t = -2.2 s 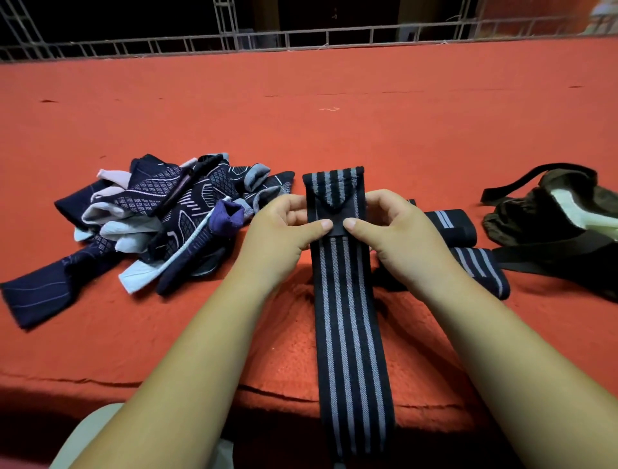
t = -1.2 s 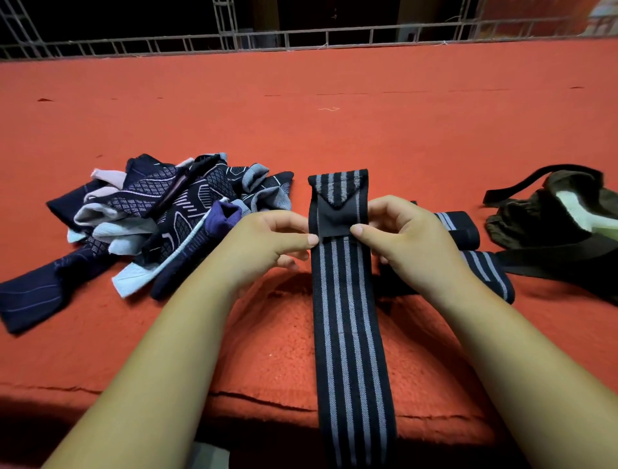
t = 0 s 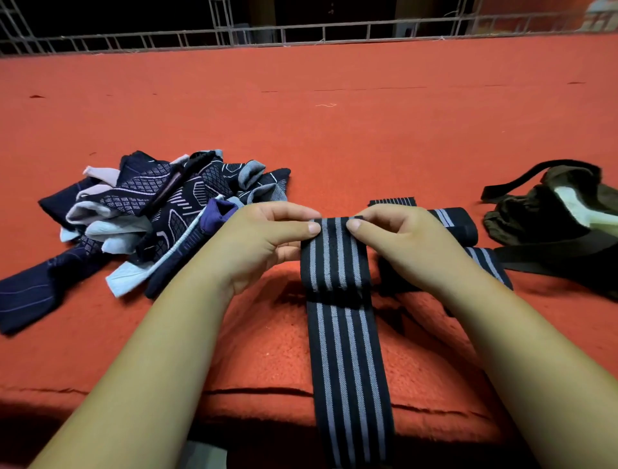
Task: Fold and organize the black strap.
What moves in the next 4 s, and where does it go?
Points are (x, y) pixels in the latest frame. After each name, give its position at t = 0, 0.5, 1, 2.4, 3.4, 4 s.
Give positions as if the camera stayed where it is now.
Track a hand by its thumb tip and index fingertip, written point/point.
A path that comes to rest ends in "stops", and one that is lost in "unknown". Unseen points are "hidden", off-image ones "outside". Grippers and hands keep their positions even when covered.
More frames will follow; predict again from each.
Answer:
black strap with grey stripes: (343, 319) (346, 300) (340, 290) (343, 268) (340, 256) (340, 249)
left hand: (315, 231)/(319, 221) (321, 223)/(323, 221) (317, 226)/(323, 225) (314, 215)/(321, 215) (320, 212)/(324, 202) (322, 238)/(328, 222)
right hand: (355, 222)/(349, 233) (359, 213)/(362, 233) (354, 221)/(355, 229) (362, 224)/(350, 194) (354, 213)/(352, 209) (353, 219)/(351, 218)

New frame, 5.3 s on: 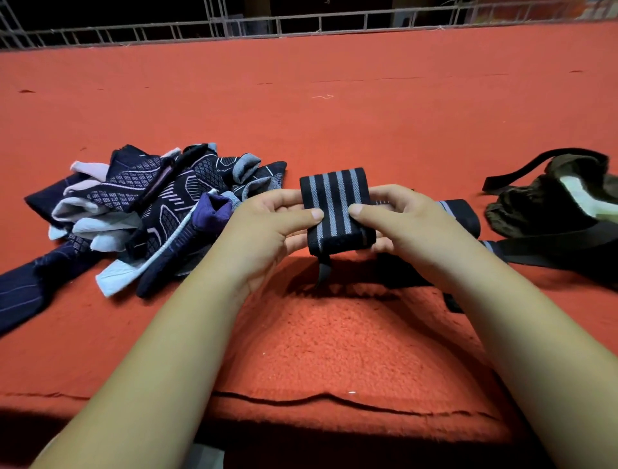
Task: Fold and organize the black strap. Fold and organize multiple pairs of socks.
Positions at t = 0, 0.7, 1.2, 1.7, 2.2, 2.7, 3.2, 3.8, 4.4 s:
black strap with grey stripes: (337, 211) (452, 167) (452, 200) (447, 200) (456, 201) stops
black sock with white pattern: (266, 179) (266, 179) (266, 179) (266, 179) (278, 174) (270, 184) (303, 214) (306, 240) (306, 237)
left hand: (318, 218)/(323, 202) (433, 178)/(406, 155) (440, 205)/(425, 202) (425, 200)/(419, 193) (276, 194)/(268, 184) (261, 215)/(268, 212) (283, 192)/(305, 183) (272, 196)/(278, 164) (278, 130)/(313, 126)
right hand: (350, 208)/(354, 193) (473, 161)/(476, 159) (471, 190)/(470, 194) (476, 181)/(481, 173) (381, 188)/(369, 192) (318, 214)/(317, 209) (317, 205)/(312, 189) (358, 190)/(353, 185) (369, 158)/(353, 174)

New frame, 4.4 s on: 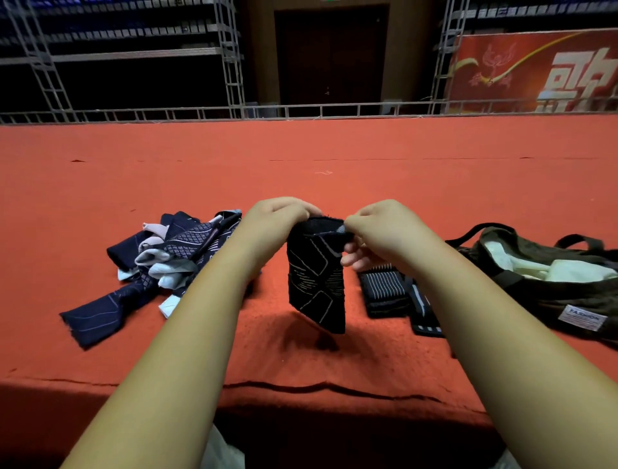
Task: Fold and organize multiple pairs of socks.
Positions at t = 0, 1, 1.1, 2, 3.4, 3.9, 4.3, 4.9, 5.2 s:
black sock with white pattern: (318, 274) (344, 281) (345, 281) (343, 286) (338, 274) (333, 278) (329, 272) (302, 261) (299, 263)
left hand: (304, 217)/(322, 215) (323, 243)/(327, 243) (323, 262)/(327, 258) (311, 261)/(321, 259) (295, 269)/(318, 266) (315, 292)/(313, 281) (314, 292)/(318, 285) (289, 277)/(295, 263) (289, 281)/(294, 265)
right hand: (353, 231)/(344, 240) (357, 248)/(351, 260) (358, 249)/(352, 263) (366, 265)/(356, 263) (369, 260)/(348, 266) (351, 282)/(345, 252) (344, 272)/(344, 256) (325, 263)/(333, 255) (321, 264)/(331, 262)

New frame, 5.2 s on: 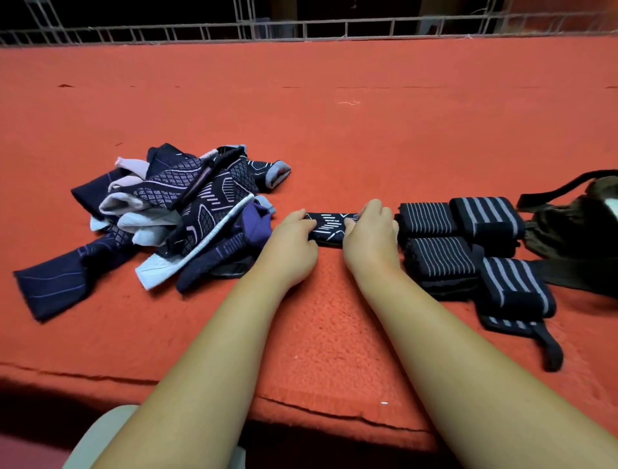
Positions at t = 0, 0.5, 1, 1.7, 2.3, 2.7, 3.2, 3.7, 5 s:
black sock with white pattern: (330, 228) (360, 264) (360, 264) hidden hidden hidden hidden hidden hidden
navy sock with purple pattern: (228, 247) (230, 239) (316, 258) (407, 267) (381, 294) (388, 304) (370, 291) (368, 282) (360, 271)
left hand: (307, 241)/(313, 219) (237, 241)/(237, 221) (321, 201)/(323, 186) (364, 208)/(373, 173) (355, 208)/(369, 213) (353, 188)/(379, 217) (344, 213)/(341, 180) (338, 210)/(336, 176) (329, 201)/(329, 174)
right hand: (350, 220)/(363, 217) (344, 257)/(352, 240) (347, 243)/(372, 183) (442, 219)/(436, 197) (432, 219)/(423, 218) (420, 213)/(416, 231) (408, 212)/(408, 213) (407, 221)/(419, 216) (412, 207)/(410, 202)

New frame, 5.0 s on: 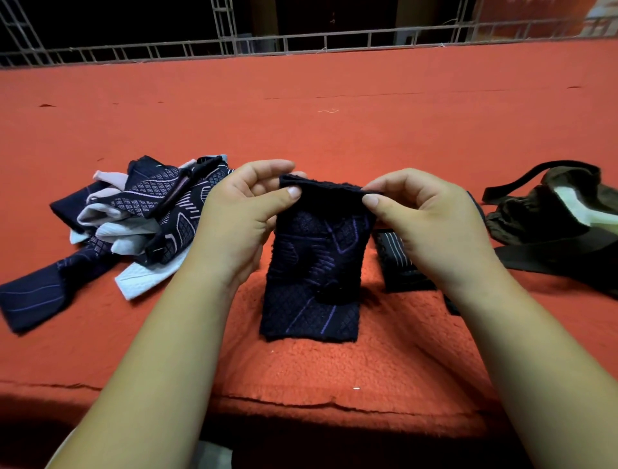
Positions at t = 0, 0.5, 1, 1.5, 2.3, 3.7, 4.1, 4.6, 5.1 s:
navy sock with purple pattern: (317, 259) (318, 258) (322, 254) (328, 249) (334, 239) (332, 238) (338, 236) (324, 235) (302, 206)
left hand: (295, 199)/(293, 174) (297, 193)/(294, 185) (298, 216)/(303, 209) (289, 212)/(300, 197) (303, 223)/(303, 210) (288, 208)/(309, 193) (315, 233)/(322, 227) (299, 229)/(294, 224) (279, 205)/(278, 202)
right hand: (369, 201)/(368, 196) (364, 214)/(359, 214) (357, 229)/(353, 226) (369, 220)/(357, 202) (363, 211)/(365, 186) (371, 208)/(360, 202) (369, 225)/(358, 193) (355, 230)/(354, 233) (335, 201)/(345, 188)

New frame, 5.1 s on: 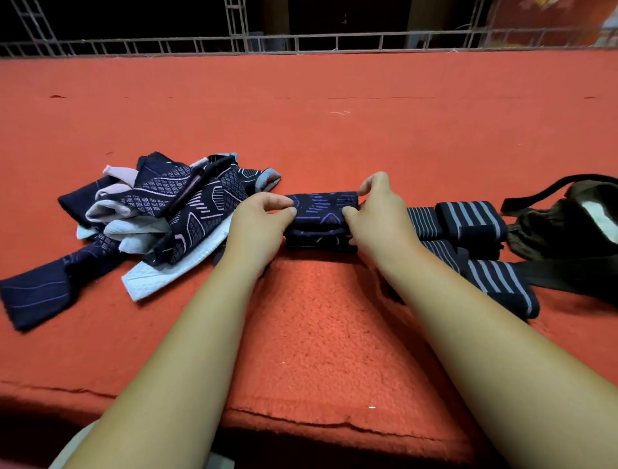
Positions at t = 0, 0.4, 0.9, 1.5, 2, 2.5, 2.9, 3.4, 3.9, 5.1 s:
navy sock with purple pattern: (321, 213) (318, 228) (313, 226) stops
black sock with white pattern: (220, 254) (220, 254) (250, 245) (230, 236) (295, 224) (350, 256) (360, 254) (392, 249) (388, 252) (412, 245)
left hand: (293, 210)/(292, 206) (294, 225)/(299, 220) (261, 272)/(251, 257) (235, 188)/(240, 204) (232, 131)/(288, 167) (326, 221)/(315, 196) (320, 210)/(322, 204) (359, 236)/(356, 216) (339, 231)/(334, 230) (342, 182)/(344, 176)
right hand: (350, 207)/(361, 194) (349, 228)/(352, 228) (338, 246)/(338, 236) (285, 257)/(291, 201) (328, 228)/(325, 230) (375, 236)/(386, 202) (375, 258)/(379, 249) (395, 229)/(386, 219) (396, 230)/(373, 225) (422, 185)/(410, 194)

